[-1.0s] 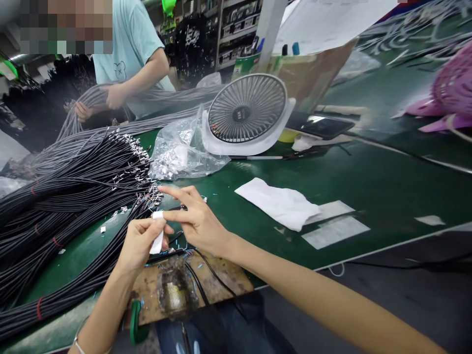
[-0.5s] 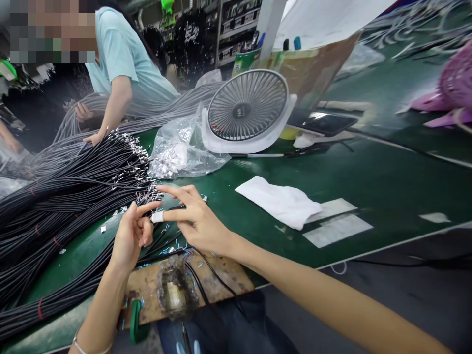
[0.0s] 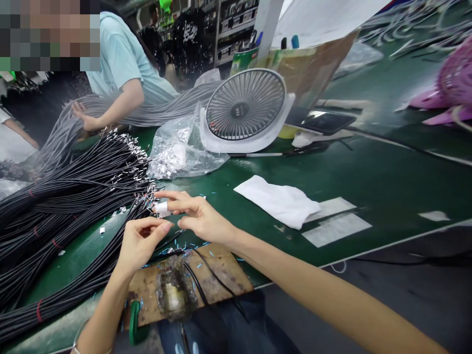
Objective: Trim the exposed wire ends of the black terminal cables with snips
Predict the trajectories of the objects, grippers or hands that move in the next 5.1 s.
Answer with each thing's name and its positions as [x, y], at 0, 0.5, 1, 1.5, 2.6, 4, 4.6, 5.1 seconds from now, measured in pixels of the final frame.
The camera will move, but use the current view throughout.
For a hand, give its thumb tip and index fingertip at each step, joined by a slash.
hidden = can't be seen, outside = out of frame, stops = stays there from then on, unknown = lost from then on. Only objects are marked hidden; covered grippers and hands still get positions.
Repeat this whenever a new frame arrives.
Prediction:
white tape strip: [162, 209] [160, 221] [167, 197] [153, 220] [171, 216] [145, 213] stops
left hand: [171, 225]/[172, 226] [152, 217]/[158, 214] [163, 219]/[162, 240] [152, 208]/[157, 210] [143, 203]/[161, 231] [156, 216]/[143, 199] [162, 220]/[150, 201] [166, 222]/[150, 200]
right hand: [181, 221]/[151, 212] [183, 231]/[157, 230] [183, 220]/[159, 204] [176, 231]/[151, 227] [181, 214]/[159, 208] [160, 212]/[156, 230] stops

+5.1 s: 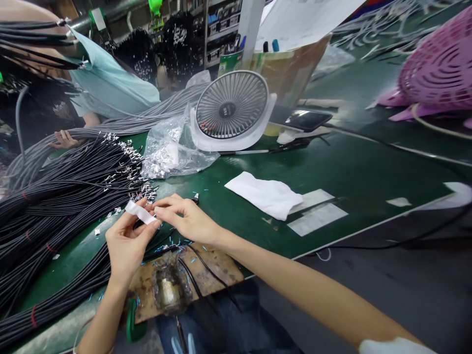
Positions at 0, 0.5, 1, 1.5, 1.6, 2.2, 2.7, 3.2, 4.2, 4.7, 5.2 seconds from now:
white tape strip: [140, 212] [144, 211] [137, 207] [153, 208] [153, 209] [153, 219] [157, 225] [154, 216] [154, 212] [158, 211] [162, 213]
left hand: [160, 219]/[144, 198] [159, 218]/[139, 194] [162, 221]/[135, 194] [147, 214]/[137, 232] [139, 212]/[129, 227] [149, 217]/[154, 215] [158, 223]/[163, 223] [153, 220]/[157, 219] [158, 223]/[163, 223] [164, 225]/[169, 229] [157, 228]/[162, 230]
right hand: [152, 210]/[148, 225] [152, 211]/[152, 226] [148, 209]/[147, 218] [155, 189]/[149, 207] [160, 187]/[150, 207] [164, 195]/[150, 219] [160, 198]/[143, 199] [160, 201]/[149, 219] [161, 195]/[147, 208] [161, 193]/[147, 204] [161, 204]/[157, 220]

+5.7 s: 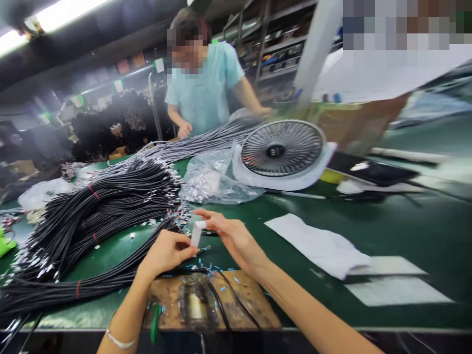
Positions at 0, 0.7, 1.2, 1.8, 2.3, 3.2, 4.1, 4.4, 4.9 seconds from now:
black thread snips: hidden hidden hidden hidden hidden [230, 227] [205, 227] [209, 222] [217, 213]
white tape strip: [197, 233] [198, 235] [184, 241] [197, 226] [194, 228] [192, 229] hidden hidden hidden
black terminal cable: hidden hidden hidden hidden hidden hidden [185, 234] [185, 234] [189, 225]
left hand: [198, 250]/[198, 258] [211, 257]/[200, 263] [189, 234]/[194, 251] [203, 241]/[201, 249] [191, 239]/[201, 242] [192, 232]/[190, 229] [185, 232]/[185, 232] [185, 237]/[188, 236] [190, 227]/[192, 221]
right hand: [209, 217]/[197, 227] [212, 208]/[191, 224] [202, 229]/[184, 242] [214, 215]/[186, 224] [215, 209]/[189, 227] [209, 222]/[183, 228] [208, 227]/[205, 224] [209, 229]/[205, 229] [202, 210]/[205, 215]

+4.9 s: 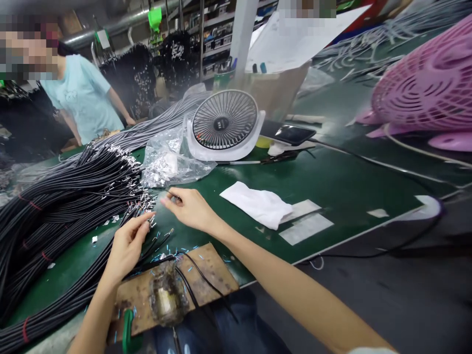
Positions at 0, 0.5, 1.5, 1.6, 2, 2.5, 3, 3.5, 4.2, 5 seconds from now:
black thread snips: [176, 200] [170, 217] [168, 221] [171, 216] [166, 224] [168, 226] hidden hidden [172, 264] [177, 274]
white tape strip: hidden [155, 218] [150, 219] [152, 209] [146, 216] [147, 220] [156, 219] [155, 223] [152, 235] [159, 245]
black terminal cable: [150, 219] [149, 226] [144, 227] [142, 226] [143, 227] [143, 228] [146, 232] [145, 235] [152, 245] [156, 254]
left hand: [150, 222]/[153, 214] [152, 229]/[150, 226] [144, 230]/[145, 228] [141, 228]/[143, 227] [140, 228]/[144, 227] [145, 228]/[147, 237] [149, 230]/[149, 243] [148, 232]/[151, 246] [162, 242]/[158, 261] [163, 249]/[163, 264]
right hand: [160, 200]/[164, 204] [154, 219]/[162, 229] [154, 220]/[151, 225] [150, 219]/[149, 216] [149, 223]/[143, 219] [150, 224]/[143, 224] [158, 230]/[155, 221] [160, 229]/[161, 227] [168, 240]/[157, 238] [184, 255]/[168, 250]

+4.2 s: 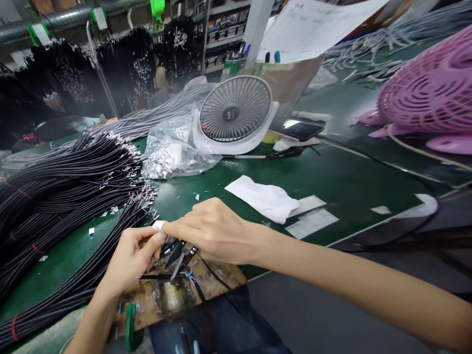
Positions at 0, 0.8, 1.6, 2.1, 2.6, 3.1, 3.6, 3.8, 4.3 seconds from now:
black thread snips: [181, 258] [187, 268] [183, 258] [189, 219] [187, 210] [177, 215] [181, 213] [183, 205] [185, 224]
white tape strip: [159, 226] [166, 237] [164, 236] [177, 216] [167, 192] [156, 198] [161, 199] [162, 198] [162, 207]
black terminal cable: [159, 237] [163, 247] [159, 246] [168, 235] [153, 219] [153, 220] [154, 217] [155, 216] [158, 218]
left hand: [171, 234]/[164, 255] [171, 242]/[170, 257] [176, 250]/[172, 265] [163, 234]/[165, 239] [157, 224]/[156, 223] [156, 225]/[152, 223] [155, 219]/[149, 211] [156, 219]/[155, 209] [161, 222]/[159, 221]
right hand: [177, 232]/[164, 230] [194, 248]/[176, 242] [195, 245]/[170, 241] [170, 241]/[175, 224] [173, 211]/[161, 195] [160, 214]/[150, 200] [164, 212]/[155, 208] [161, 212]/[153, 204] [167, 222]/[156, 210]

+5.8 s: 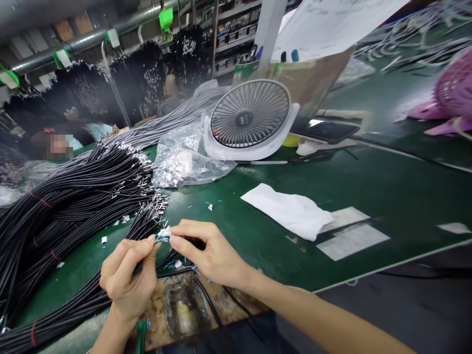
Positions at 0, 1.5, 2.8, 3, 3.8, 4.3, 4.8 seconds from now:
black thread snips: [192, 242] [195, 232] [210, 207] [197, 230] [195, 220] [199, 225] [184, 241]
white tape strip: [165, 232] [174, 228] [188, 203] hidden hidden hidden hidden
black terminal cable: [158, 239] [168, 239] [166, 242] [167, 239] [170, 235] [166, 232] [163, 241]
left hand: [156, 247]/[155, 247] [173, 247]/[173, 245] [170, 248]/[160, 255] [171, 247]/[162, 255] [173, 241]/[170, 241] [170, 241]/[163, 220] [175, 245]/[172, 225]
right hand: [170, 237]/[163, 249] [168, 232]/[178, 237] [193, 194]/[196, 211] [165, 232]/[182, 240] [171, 222]/[182, 233] [169, 225]/[185, 239] [182, 237]/[178, 241]

